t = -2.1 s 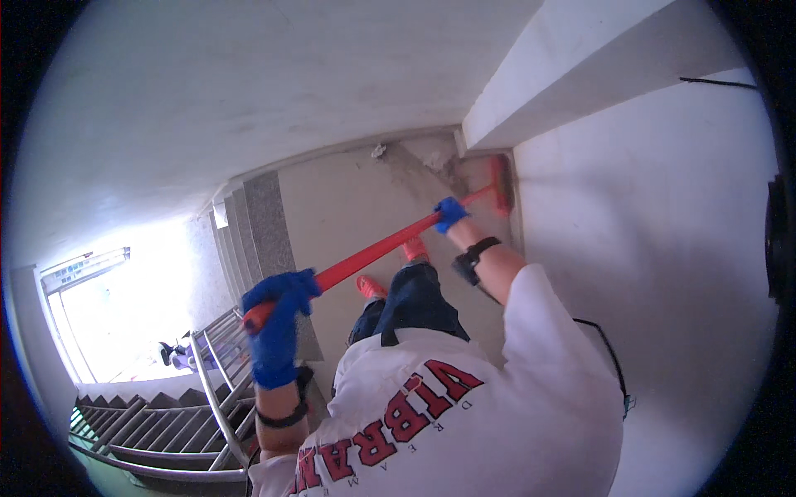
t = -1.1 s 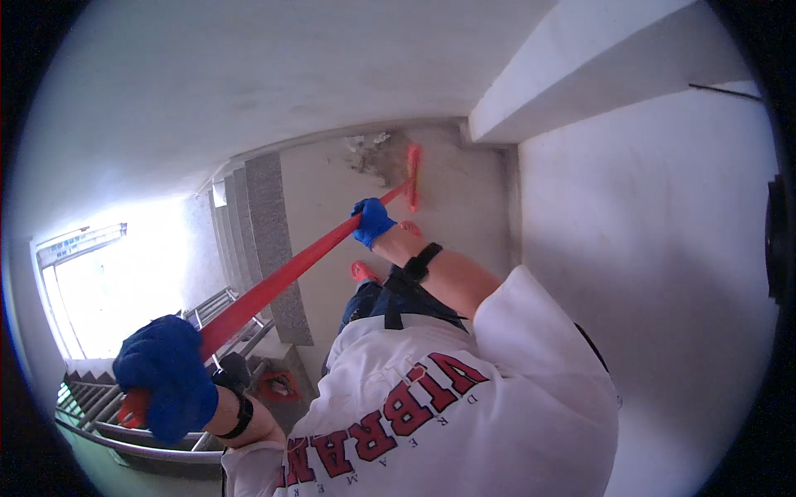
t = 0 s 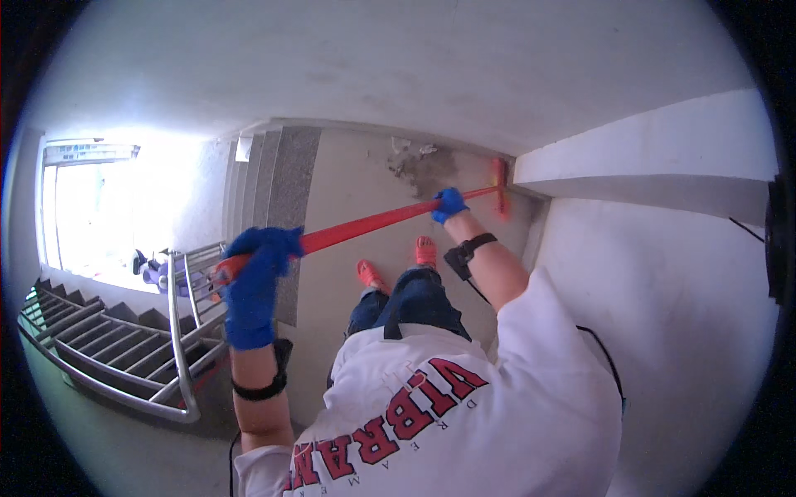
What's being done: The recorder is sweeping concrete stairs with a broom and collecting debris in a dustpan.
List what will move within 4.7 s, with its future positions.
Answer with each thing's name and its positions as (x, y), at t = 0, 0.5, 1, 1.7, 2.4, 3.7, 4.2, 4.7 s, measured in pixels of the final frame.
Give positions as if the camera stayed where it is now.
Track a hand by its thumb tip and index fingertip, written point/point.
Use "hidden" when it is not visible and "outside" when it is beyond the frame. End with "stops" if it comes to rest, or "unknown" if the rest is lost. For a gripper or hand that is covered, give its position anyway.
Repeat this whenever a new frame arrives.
red long-handled broom: (398, 215) (388, 153) (392, 164) (402, 260) (405, 270) (420, 251) (413, 292) (369, 313)
left hand: (256, 252)/(256, 249) (259, 118)/(272, 94) (298, 79)/(285, 108) (264, 276)/(266, 272) (259, 315)/(263, 304) (221, 369)/(239, 365) (328, 315)/(331, 323) (273, 288)/(288, 284)
right hand: (413, 202)/(415, 202) (430, 166)/(431, 170) (456, 168)/(453, 169) (428, 247)/(428, 251) (431, 254)/(434, 255) (406, 225)/(407, 228) (420, 270)/(424, 274) (397, 313)/(397, 313)

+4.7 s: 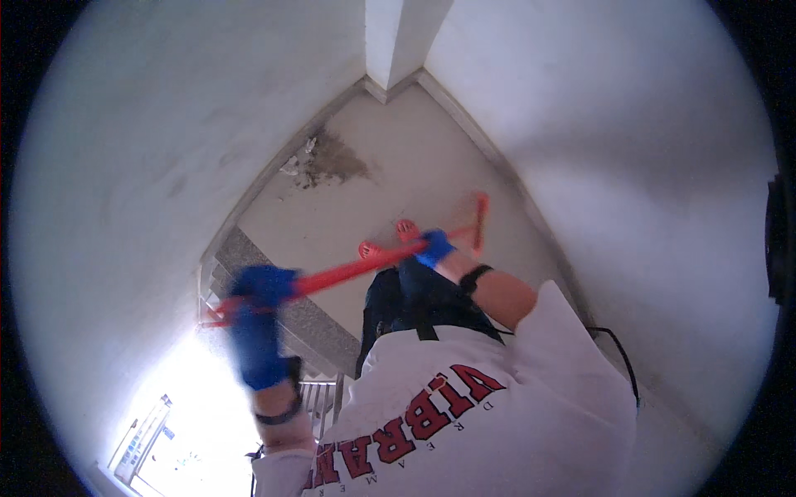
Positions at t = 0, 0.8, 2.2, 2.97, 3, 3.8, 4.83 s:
red long-handled broom: (379, 261) (287, 215) (428, 288) (372, 288) (360, 279) (353, 316) (318, 194)
left hand: (254, 304)/(264, 288) (144, 456)/(133, 415) (542, 281)/(541, 276) (541, 255)/(541, 249) (538, 257)/(537, 251) (527, 299)/(527, 293) (524, 312)/(525, 307)
right hand: (412, 248)/(413, 248) (310, 205)/(313, 206) (423, 272)/(431, 270) (375, 291)/(374, 285) (360, 279)/(359, 274) (349, 315)/(348, 311) (317, 179)/(318, 182)

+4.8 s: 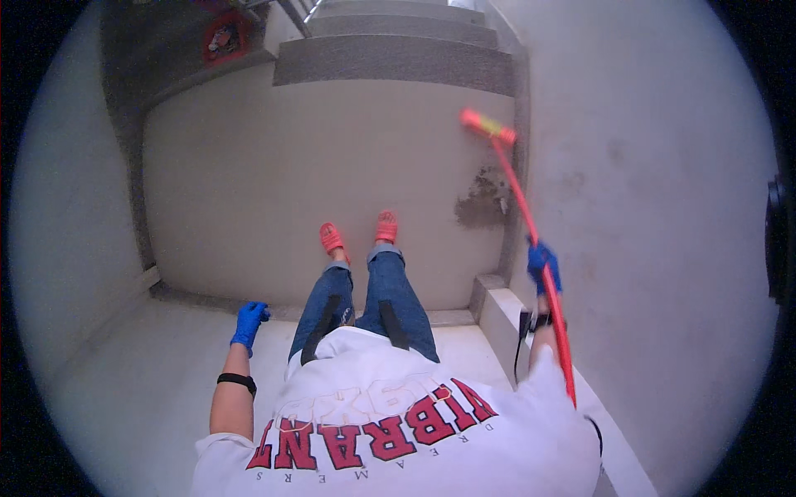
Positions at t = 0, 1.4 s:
red long-handled broom: (532, 236) (543, 264)
left hand: (263, 304)/(266, 306) (293, 285)/(295, 287)
right hand: (542, 249)/(540, 248) (552, 270)/(543, 268)

